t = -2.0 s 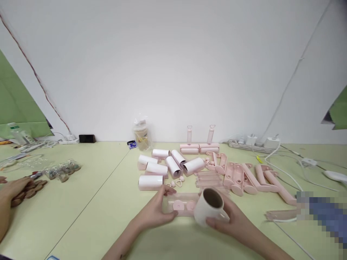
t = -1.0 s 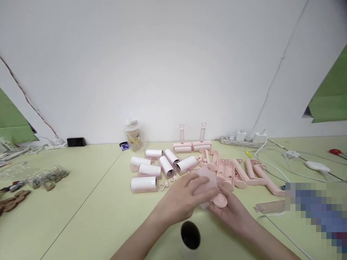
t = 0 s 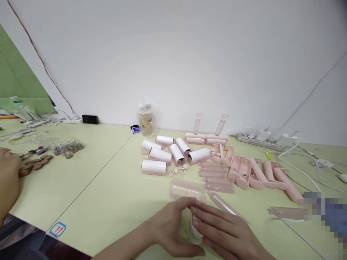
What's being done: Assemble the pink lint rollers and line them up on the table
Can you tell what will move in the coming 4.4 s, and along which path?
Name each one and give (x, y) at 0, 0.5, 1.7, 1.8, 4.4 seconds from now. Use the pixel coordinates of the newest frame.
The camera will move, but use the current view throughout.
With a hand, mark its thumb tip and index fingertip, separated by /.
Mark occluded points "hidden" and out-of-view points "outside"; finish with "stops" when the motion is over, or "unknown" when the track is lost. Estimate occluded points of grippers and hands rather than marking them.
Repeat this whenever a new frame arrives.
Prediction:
white adhesive paper roll: (195, 230) (195, 220) (207, 204) (209, 210) hidden
round pink end cap: hidden (196, 207) (191, 181) (194, 182) hidden
round pink end cap: (235, 204) (235, 206) (222, 223) (221, 236) hidden
pink roller frame: (235, 168) (235, 168) (235, 168) (235, 168) (223, 216)
left hand: (200, 257)/(194, 198) (198, 236)/(206, 212) (197, 189)/(199, 190) (197, 189)/(202, 190) unknown
right hand: (206, 240)/(191, 223) (231, 187)/(223, 183) (219, 222)/(225, 211) (214, 232)/(221, 205) (222, 191)/(217, 187)

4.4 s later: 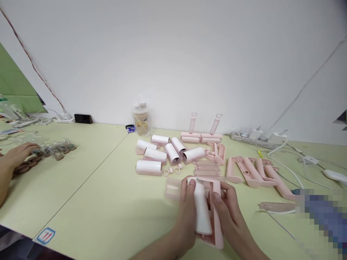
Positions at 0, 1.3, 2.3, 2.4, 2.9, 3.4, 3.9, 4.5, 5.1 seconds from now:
white adhesive paper roll: hidden (194, 232) (187, 209) (192, 209) (217, 202) (190, 216) (196, 223) (196, 223) (193, 223)
translucent pink roller cover: (173, 189) (173, 189) (173, 189) (173, 189) (182, 192) (189, 220) (196, 227) stops
round pink end cap: hidden hidden (179, 187) (187, 197) hidden hidden hidden hidden hidden
pink roller frame: (216, 214) (208, 233) (195, 202) (202, 203) (222, 188) (200, 208) (196, 210) (196, 211) (189, 210)
translucent pink handle: (227, 208) (227, 208) (227, 208) hidden hidden hidden hidden (224, 188) (206, 202)
right hand: (216, 190)/(211, 186) (215, 242)/(203, 238) (212, 207)/(207, 191) (204, 223)/(202, 187) (219, 197)/(213, 175) (205, 217)/(195, 203) (213, 208)/(205, 197) (225, 191)/(223, 181) (218, 210)/(209, 205)

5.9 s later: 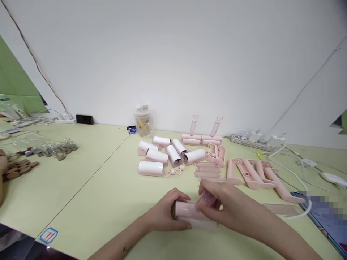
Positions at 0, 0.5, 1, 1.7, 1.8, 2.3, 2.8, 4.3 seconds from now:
white adhesive paper roll: (197, 224) (197, 224) (200, 224) (200, 224) (205, 226) (204, 225) (204, 226) hidden
pink roller frame: (192, 211) (195, 212) (201, 215) (201, 215) (216, 219) (215, 220) (215, 221) (208, 230)
pink heart-shaped loop cap: (169, 173) (169, 173) (183, 175) (211, 180) (208, 189) (210, 187) (209, 187) (211, 192)
left hand: (189, 232)/(190, 202) (186, 220)/(186, 191) (177, 173)/(183, 174) (209, 195)/(205, 173) (226, 223)/(215, 199) (225, 214)/(218, 216) (229, 216)/(216, 219) unknown
right hand: (208, 204)/(212, 207) (210, 212)/(202, 192) (231, 176)/(225, 178) (210, 175)/(219, 185) (207, 184)/(219, 195) (205, 187)/(205, 196) (203, 193)/(203, 199) (208, 197)/(195, 189)

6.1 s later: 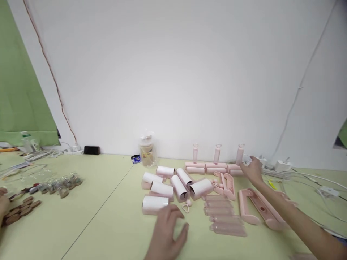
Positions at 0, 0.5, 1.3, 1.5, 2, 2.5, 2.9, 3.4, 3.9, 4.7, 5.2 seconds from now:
white adhesive paper roll: (156, 204) (164, 210) outside (241, 259) (250, 253) (244, 251) (235, 252) (231, 259) outside outside (208, 230)
translucent pink roller cover: (151, 212) (165, 218) (220, 227) (213, 224) (184, 234) (180, 231) stops
round pink end cap: hidden hidden hidden (227, 253) (235, 251) (227, 246) (230, 241) (234, 234) (233, 245) (233, 248) (192, 216)
round pink end cap: hidden hidden hidden hidden (227, 226) (220, 226) (217, 242) (237, 222) (245, 238) (244, 242) (224, 238)
left hand: (182, 222)/(182, 219) (159, 220)/(150, 205) (210, 245)/(230, 251) (199, 237)/(215, 233) (177, 245)/(168, 211) outside/(212, 217) outside/(211, 220) outside/(219, 227) outside/(239, 243) outside/(229, 233) (205, 229)/(191, 216)

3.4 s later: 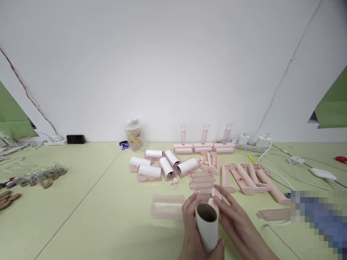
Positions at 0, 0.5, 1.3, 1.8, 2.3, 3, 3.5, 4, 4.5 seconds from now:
white adhesive paper roll: (207, 226) (213, 234) (213, 235) (185, 206) (203, 228) (213, 245) (212, 241) (218, 228) (202, 229)
round pink end cap: (213, 204) (210, 214) (210, 216) (174, 193) (209, 238) (216, 252) outside outside (210, 254)
round pink end cap: (216, 194) (221, 208) (220, 211) (203, 208) (200, 209) (196, 211) (196, 208) (198, 202) (199, 197)
left hand: (217, 246)/(201, 200) (230, 241)/(216, 211) (231, 243)/(209, 204) (184, 204)/(172, 194) (212, 238)/(210, 210) (219, 259)/(223, 228) outside/(218, 221) (211, 243)/(191, 190) (198, 202)/(193, 195)
right hand: (214, 198)/(215, 186) (218, 213)/(222, 199) (217, 217)/(220, 205) (206, 207)/(200, 197) (212, 207)/(201, 208) (225, 237)/(196, 204) outside/(196, 204) outside/(214, 200) outside/(203, 206)

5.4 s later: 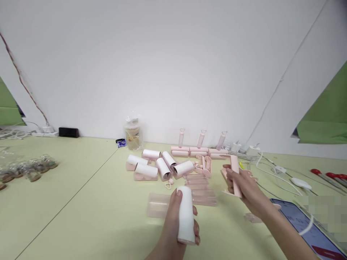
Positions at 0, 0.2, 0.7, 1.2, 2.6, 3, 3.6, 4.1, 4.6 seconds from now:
white adhesive paper roll: (186, 215) (183, 196) (194, 210) (196, 210) (182, 259) (182, 237) (188, 214) (208, 210) (179, 236)
translucent pink roller cover: (160, 206) (160, 206) (160, 206) (160, 206) (160, 206) (160, 206) (160, 206) (173, 211) (179, 242)
round pink end cap: (187, 241) (190, 218) hidden hidden hidden (193, 227) (191, 199) (198, 198) hidden
pink roller frame: (235, 176) (212, 197) (209, 213) (210, 213) (202, 256) (204, 232) (202, 210) (213, 199) (187, 226)
left hand: (179, 187)/(187, 192) (177, 178)/(175, 176) (186, 187)/(178, 184) (203, 193)/(184, 182) outside/(196, 245) outside/(199, 223) (200, 235)/(199, 196) (168, 224)/(165, 191) (190, 259)/(182, 211)
right hand: (227, 167)/(222, 169) (211, 184)/(200, 189) (205, 196)/(195, 191) (206, 197)/(199, 197) outside (198, 253)/(192, 236) (206, 227)/(197, 209) (209, 200)/(209, 189) (187, 234)/(179, 219)

